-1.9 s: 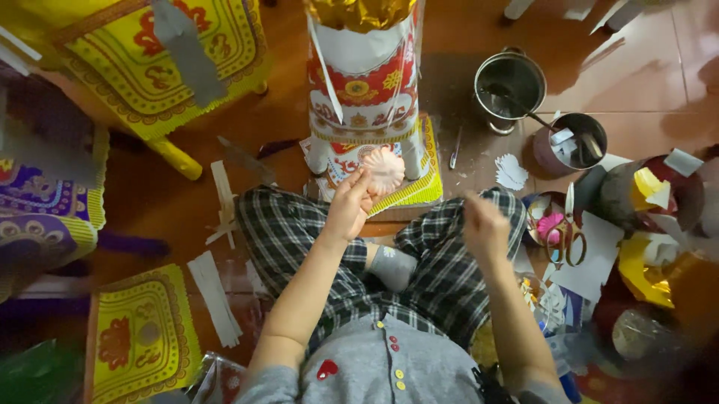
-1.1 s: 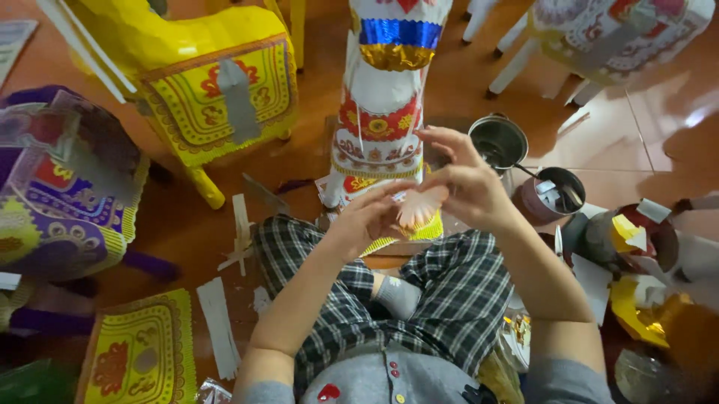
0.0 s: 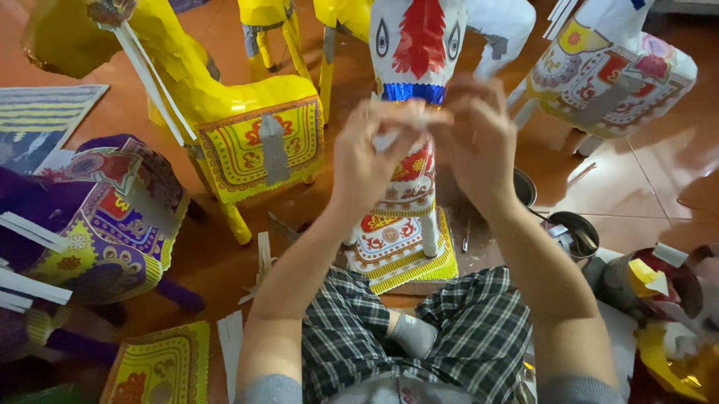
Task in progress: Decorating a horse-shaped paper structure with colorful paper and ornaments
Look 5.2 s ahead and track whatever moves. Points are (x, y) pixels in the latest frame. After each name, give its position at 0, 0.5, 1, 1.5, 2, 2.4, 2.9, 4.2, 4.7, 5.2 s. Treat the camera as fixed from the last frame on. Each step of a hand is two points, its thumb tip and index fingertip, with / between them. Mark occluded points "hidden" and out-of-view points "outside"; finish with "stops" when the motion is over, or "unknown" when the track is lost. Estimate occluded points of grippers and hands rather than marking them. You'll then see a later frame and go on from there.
pale pink paper flower: (413, 117) (422, 0) (425, 12) (425, 14) (424, 15) (424, 13) (421, 20) hidden (348, 59) hidden
decorated white paper horse with blue and gold muzzle: (407, 151) (407, 151) (407, 151) (407, 151) (407, 151) (407, 151) (407, 151) (407, 151) (403, 145) (576, 87)
left hand: (421, 126)/(414, 124) outside outside outside (407, 8)/outside (409, 14)/outside (391, 1)/outside (330, 181)/(324, 181) (364, 241)/(352, 233) (418, 178)/(412, 159)
right hand: (430, 106)/(441, 115) outside/(454, 2) outside outside (441, 42)/outside (447, 51)/outside (462, 21)/(436, 18) (487, 122)/(482, 123) (426, 235)/(426, 226) (525, 211)/(531, 195)

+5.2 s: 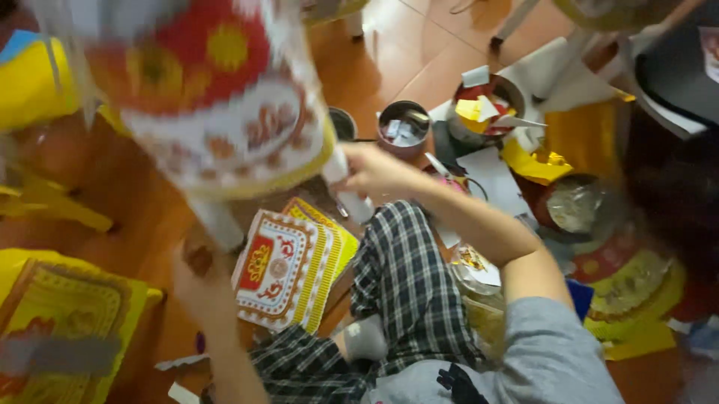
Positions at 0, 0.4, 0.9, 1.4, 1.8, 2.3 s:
decorated white paper horse with blue and gold muzzle: (213, 95) outside outside outside outside outside
decorated white paper horse with patterned saddle: (335, 11) (335, 11) (335, 11) (335, 11) (335, 11) outside
left hand: (222, 248)/(196, 239) (430, 228)/(426, 231) (429, 205)/(424, 214) (427, 199)/(425, 208) (424, 207)/(421, 214) (400, 207)/(399, 215)
right hand: (337, 192)/(329, 170) (447, 30)/(451, 9) outside outside (450, 29)/(452, 33) (267, 71)/(281, 57)

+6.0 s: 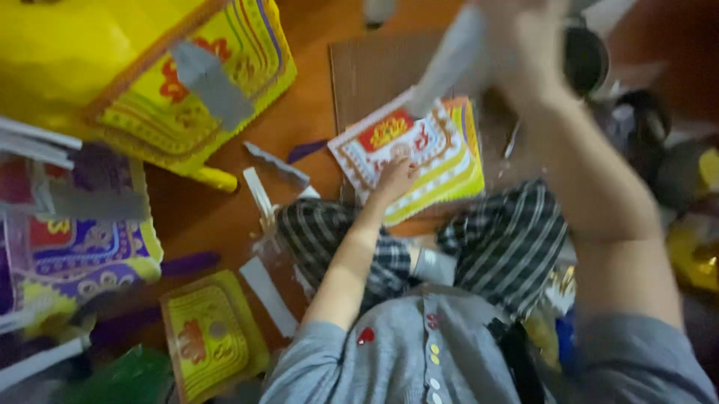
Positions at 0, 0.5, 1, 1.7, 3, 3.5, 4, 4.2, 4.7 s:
plain white paper horse: hidden (443, 70) (422, 46) (484, 64) (473, 12) (492, 10) (488, 22) (494, 18) (499, 28)
glue brush: (597, 106) (597, 106) (597, 106) hidden (547, 132) (624, 58) (534, 0) (489, 27) (418, 128)
left hand: (418, 169)/(412, 166) (383, 192)/(359, 165) (379, 180)/(358, 163) (380, 158)/(369, 137) (345, 208)/(343, 206) (374, 177)/(363, 153) (372, 168)/(358, 149) (371, 165)/(360, 148) (373, 163)/(362, 143)

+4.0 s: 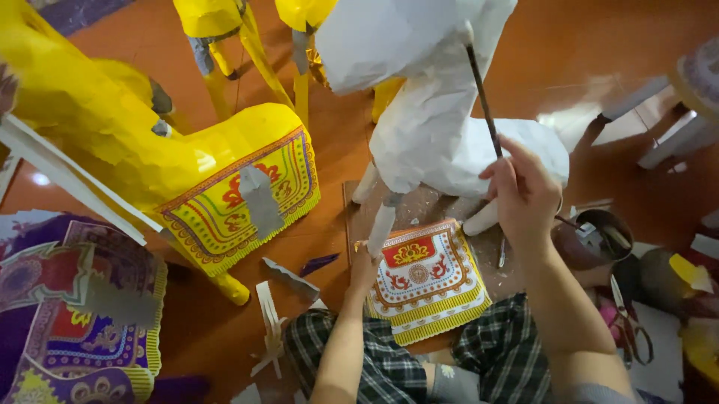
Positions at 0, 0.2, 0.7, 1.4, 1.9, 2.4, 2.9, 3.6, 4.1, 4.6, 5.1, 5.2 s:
plain white paper horse: (461, 151) (465, 148) (469, 154) (466, 152) (472, 150) (471, 149) (478, 153) (476, 191) stops
glue brush: (483, 99) (465, 111) (429, 195) (561, 200) (423, 197) (556, 216) (568, 189) (530, 246) (427, 260) (421, 256) (445, 286) (435, 262)
left hand: (384, 256)/(372, 241) (384, 253)/(374, 239) (385, 254)/(375, 238) (389, 256)/(378, 242) (390, 253)/(379, 239) (391, 252)/(375, 238) (390, 261)/(376, 249) (413, 308)/(399, 278) (406, 320)/(397, 281) (404, 309)/(396, 281) (409, 315)/(396, 280) (403, 309)/(394, 283)
right hand: (498, 160)/(496, 139) (490, 163)/(487, 145) (453, 228)/(450, 220) (526, 232)/(533, 228) (421, 227)/(422, 220) (546, 235)/(547, 222) (558, 212)/(561, 209) (544, 279)/(534, 264) (448, 277)/(443, 274) (449, 274)/(439, 268) (474, 308)/(463, 298) (460, 286)/(451, 276)

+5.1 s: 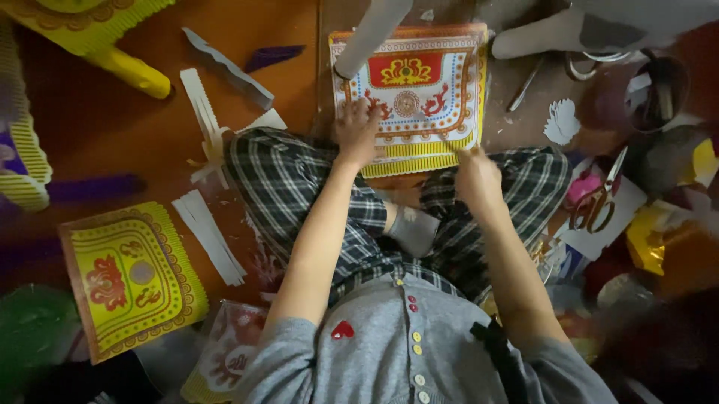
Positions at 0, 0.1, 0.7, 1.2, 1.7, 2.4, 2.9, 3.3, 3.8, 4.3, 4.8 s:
glue brush: (440, 135) (439, 99) (581, 131) (627, 66) (625, 83) stops
bunch of gray scalloped paper strips: (228, 67) (228, 67) (228, 62) (228, 64) (382, 162) (394, 163) (375, 172) (234, 69) (258, 96) stops
single gray scalloped paper strip: hidden hidden hidden hidden hidden hidden (400, 156) (399, 106) (415, 99) (420, 111) (426, 113)
left hand: (384, 155)/(379, 110) (379, 147)/(375, 112) (248, 52)/(223, 63) (249, 60)/(223, 60) (392, 179)/(381, 147) (403, 201)/(397, 177) (371, 172)/(375, 173) (236, 89)/(228, 74) (408, 103)/(405, 82) (425, 96)/(428, 63) (428, 107)/(434, 70)
right hand: (464, 165)/(455, 150) (458, 135)/(450, 120) (575, 169)/(573, 158) (579, 69)/(578, 63) (447, 155)/(440, 145) (390, 196)/(394, 191) (385, 192)/(388, 189) (414, 126)/(415, 112) (424, 118)/(427, 96) (426, 117)/(432, 99) (415, 156)/(415, 131)

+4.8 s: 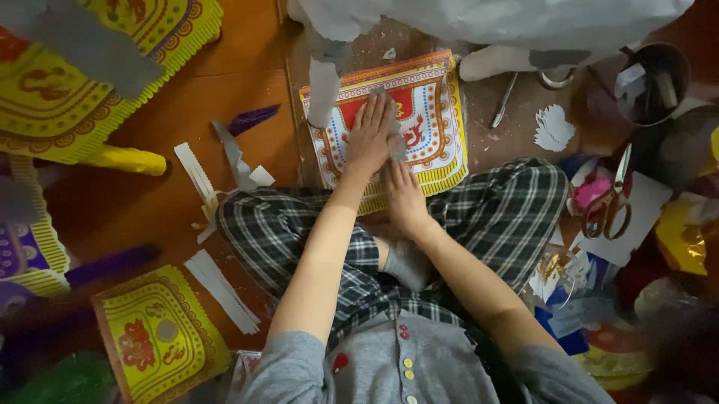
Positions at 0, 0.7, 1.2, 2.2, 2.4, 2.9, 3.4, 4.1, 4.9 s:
white and red patterned saddle paper: (388, 135) (381, 145) (383, 151) (409, 221) (469, 229) (509, 162) (501, 85) (504, 81) (510, 66)
single gray scalloped paper strip: (394, 144) (382, 145) (384, 152) (408, 229) (467, 241) (520, 174) (512, 97) (516, 89) (517, 83)
left hand: (399, 136)/(393, 102) (385, 201)/(386, 175) (381, 211)/(375, 206) (396, 226)/(393, 189) (439, 217)/(442, 211) (393, 131)/(392, 122) (388, 49)/(374, 57) (381, 40)/(367, 55) outside
right hand: (390, 187)/(385, 164) (424, 105)/(426, 92) (431, 118)/(429, 107) (437, 235)/(430, 214) (491, 240)/(493, 226) (663, 102)/(670, 114) (657, 30)/(647, 41) (667, 23)/(668, 28) (684, 24)/(679, 45)

